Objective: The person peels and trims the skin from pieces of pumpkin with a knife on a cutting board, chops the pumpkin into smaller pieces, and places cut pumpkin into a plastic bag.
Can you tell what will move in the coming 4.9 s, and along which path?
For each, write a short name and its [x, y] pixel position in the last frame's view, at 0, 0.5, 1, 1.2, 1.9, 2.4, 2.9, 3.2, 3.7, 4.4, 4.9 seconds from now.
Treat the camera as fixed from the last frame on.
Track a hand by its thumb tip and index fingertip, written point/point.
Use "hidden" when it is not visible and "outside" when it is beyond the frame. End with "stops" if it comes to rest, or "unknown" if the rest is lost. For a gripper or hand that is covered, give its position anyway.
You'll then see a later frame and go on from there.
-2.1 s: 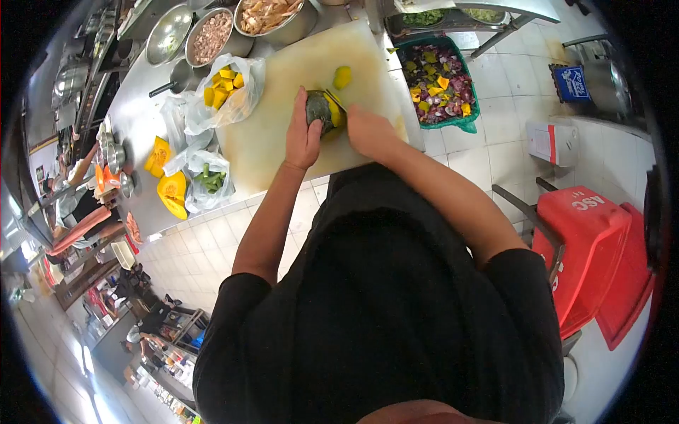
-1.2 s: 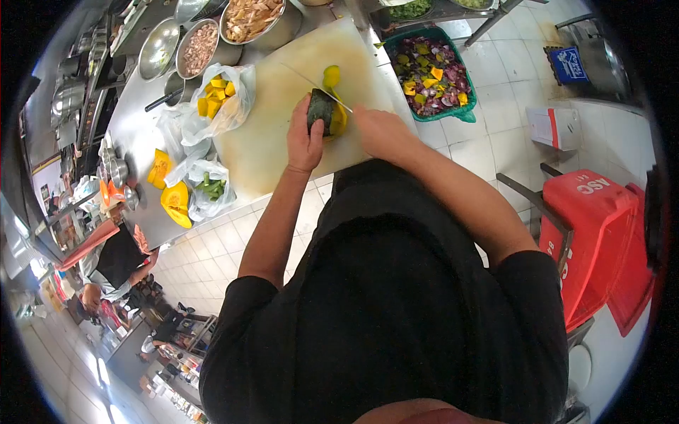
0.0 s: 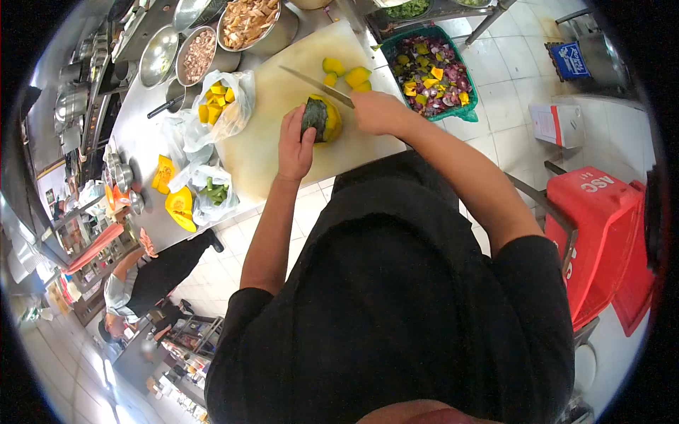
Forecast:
large kitchen knife with black handle: [324, 88] [331, 93] [326, 101] [338, 90] [407, 88] [476, 85] [519, 142] [501, 123] [364, 96] [369, 108] [339, 114]
pumpkin piece: [321, 120] [322, 118] [321, 120] [321, 120] [322, 120] [315, 122] [315, 122] [315, 122] [297, 120] [312, 114] [317, 114]
left hand: [312, 128]/[303, 106] [310, 127]/[302, 105] [308, 129]/[301, 106] [307, 130]/[301, 107] [309, 129]/[300, 107] [401, 121]/[402, 88] [454, 97]/[471, 72] [432, 115]/[436, 87] [331, 133]/[317, 113] [298, 128]/[299, 105] [318, 124]/[298, 105]
right hand: [362, 113]/[360, 106] [370, 116]/[368, 112] [351, 118]/[353, 113] [367, 120]/[367, 114] [432, 123]/[432, 119] [493, 133]/[500, 119] [532, 188]/[541, 171] [518, 172]/[522, 155] [419, 121]/[410, 102] [402, 143]/[403, 128] [370, 136]/[369, 129]

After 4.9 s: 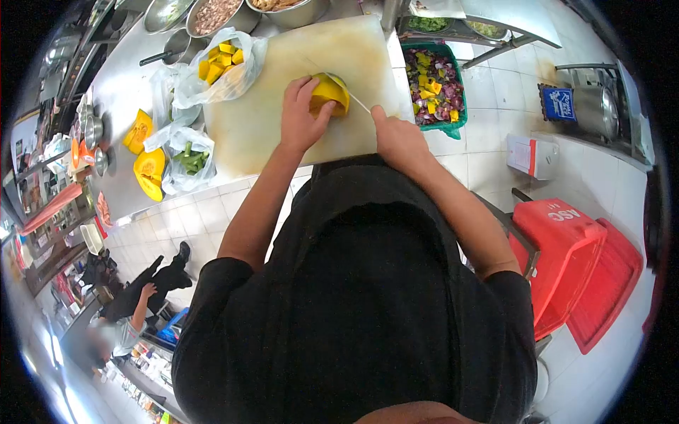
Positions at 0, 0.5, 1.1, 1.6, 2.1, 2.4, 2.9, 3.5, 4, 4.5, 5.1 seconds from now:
large kitchen knife with black handle: [355, 100] [338, 72] [338, 86] [343, 73] [337, 73] [352, 67] [341, 72] [331, 70] [320, 71] [339, 78] [315, 81]
left hand: [330, 105]/[316, 81] [330, 104]/[320, 82] [336, 106]/[311, 80] [330, 104]/[314, 76] [329, 106]/[314, 77] [326, 107]/[313, 77] [324, 106]/[315, 74] [325, 108]/[308, 73] [324, 107]/[307, 71] [317, 110]/[305, 67] [316, 102]/[295, 70]
right hand: [382, 128]/[381, 121] [362, 105]/[361, 98] [381, 121]/[382, 117] [373, 104]/[372, 99] [367, 105]/[368, 101] [379, 104]/[380, 101] [366, 107]/[367, 101] [364, 101]/[365, 98] [357, 103]/[357, 103] [374, 115]/[371, 110] [352, 120]/[354, 114]

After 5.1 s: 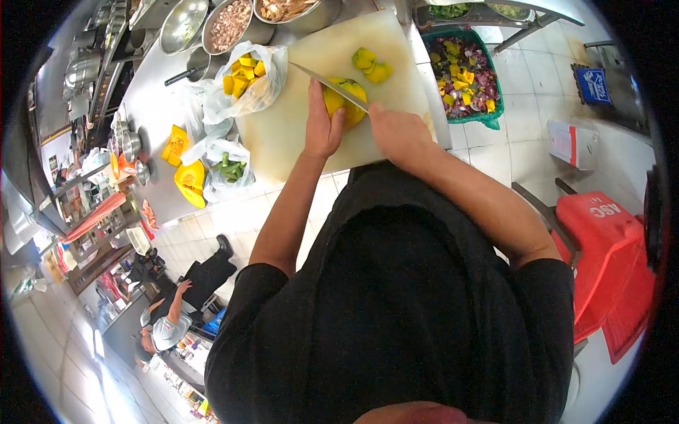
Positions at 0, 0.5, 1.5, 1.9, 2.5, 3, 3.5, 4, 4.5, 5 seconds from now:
large kitchen knife with black handle: [336, 89] [360, 88] [359, 82] [432, 72] [414, 103] [390, 77] [319, 89] [335, 90] [352, 92] [353, 93]
small pumpkin skin trimmings: [371, 66] [371, 66] [371, 66] [442, 57] hidden hidden hidden hidden hidden hidden
right hand: [379, 125]/[381, 119] [392, 120]/[389, 111] [385, 122]/[385, 118] [452, 112]/[453, 107] [437, 138]/[442, 133] [415, 118]/[423, 110] [362, 115]/[368, 105] [372, 115]/[372, 106] [376, 112]/[380, 106] [378, 109]/[381, 103]

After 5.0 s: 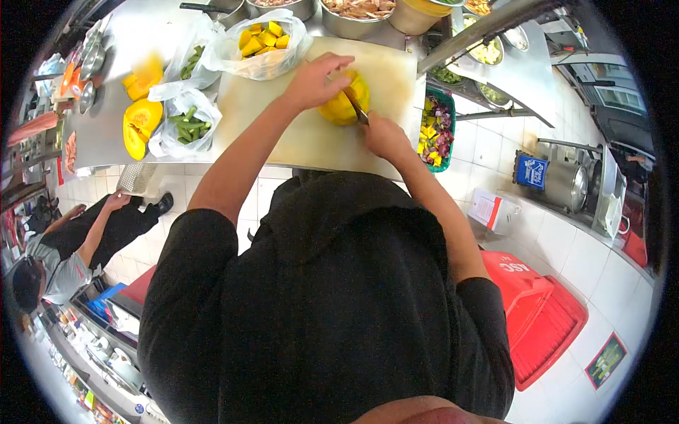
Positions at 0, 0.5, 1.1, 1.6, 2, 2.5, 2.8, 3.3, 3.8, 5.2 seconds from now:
large kitchen knife with black handle: [354, 106] [376, 126] [445, 175] [389, 148] [357, 146] [397, 128] [383, 137] [341, 89] [347, 108] [347, 101]
pumpkin piece: [343, 100] [343, 100] [343, 100] [338, 107] [311, 106] [341, 105] [336, 102] [344, 106] [343, 109] [335, 111]
left hand: [346, 77]/[351, 61] [355, 72]/[359, 69] [474, 126]/[482, 122] [337, 127]/[326, 109] [313, 117]/[306, 102] [338, 114]/[334, 91] [324, 114]/[317, 96] [334, 115]/[326, 98] [342, 66]/[338, 49] [336, 108]/[333, 92]
right hand: [370, 128]/[372, 124] [399, 164]/[404, 160] [442, 217]/[446, 219] [416, 191]/[422, 187] [384, 179]/[390, 173] [412, 165]/[418, 164] [398, 174]/[405, 176] [361, 131]/[368, 129] [360, 132]/[367, 131] [357, 127]/[363, 130]

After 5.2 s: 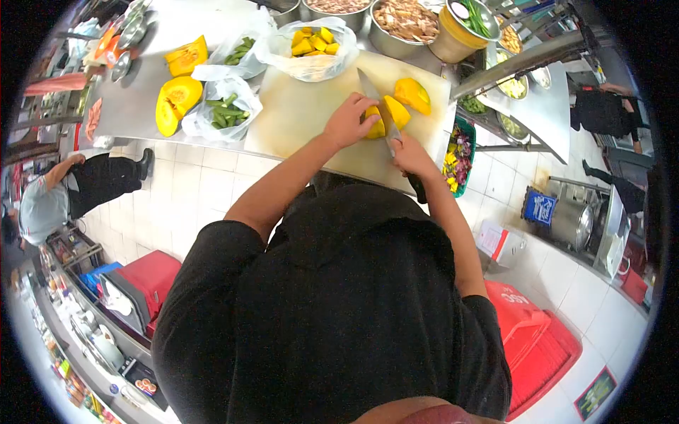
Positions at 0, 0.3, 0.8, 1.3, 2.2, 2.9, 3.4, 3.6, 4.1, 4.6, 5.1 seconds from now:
large kitchen knife with black handle: [385, 114] [394, 117] [376, 144] [373, 152] [379, 150] [346, 149] [347, 150] [347, 149] [351, 151] [376, 151] [370, 152]
pumpkin piece: [373, 122] [357, 119] [354, 118] [350, 111] [326, 119] [330, 116] [330, 118] [331, 117] stops
left hand: [376, 119]/[375, 104] [346, 119]/[345, 105] [354, 137]/[349, 115] [349, 124]/[339, 107] [324, 131]/[317, 109] [330, 127]/[320, 113] stops
right hand: [392, 141]/[395, 144] [405, 151]/[410, 153] [381, 182]/[389, 182] [377, 191]/[384, 190] [386, 190]/[390, 180] [368, 195]/[371, 177] [367, 194]/[370, 179] [364, 187]/[368, 173] [363, 179]/[369, 176] [382, 184]/[390, 158] [382, 178]/[385, 150]

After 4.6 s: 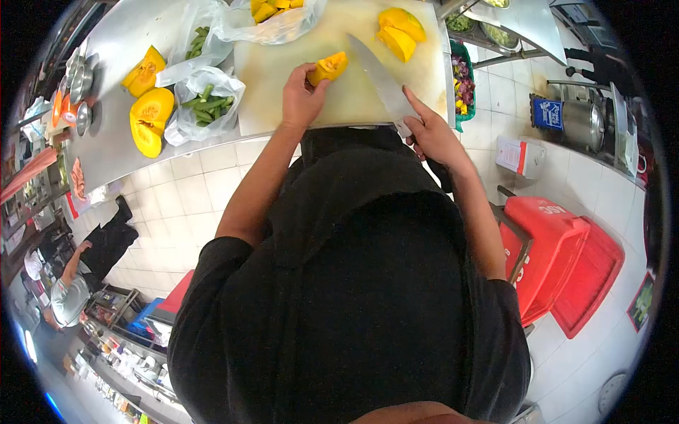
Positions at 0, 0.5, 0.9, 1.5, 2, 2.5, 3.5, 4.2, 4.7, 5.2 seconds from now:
large kitchen knife with black handle: [387, 88] [382, 91] [365, 88] [388, 84] [496, 94] [361, 91] [378, 102] [415, 83] [484, 97] [499, 33]
pumpkin piece: [328, 69] [329, 68] [327, 71] [329, 70] [323, 68] [309, 68] [302, 71] stops
left hand: [327, 81]/[314, 66] [327, 82]/[315, 68] [328, 82]/[317, 69] [327, 82]/[317, 71] [320, 77]/[304, 69] [302, 76]/[292, 75] [296, 80]/[287, 79] [297, 81]/[287, 79] [292, 78]/[288, 77] [290, 78]/[285, 77]
right hand: [406, 120]/[403, 91] [403, 115]/[396, 85] [385, 108]/[376, 80] [407, 106]/[401, 79] [497, 119]/[502, 117] [394, 119]/[399, 116] [405, 142]/[407, 125] [427, 134]/[438, 117] [479, 121]/[471, 125] [492, 41]/[482, 42]

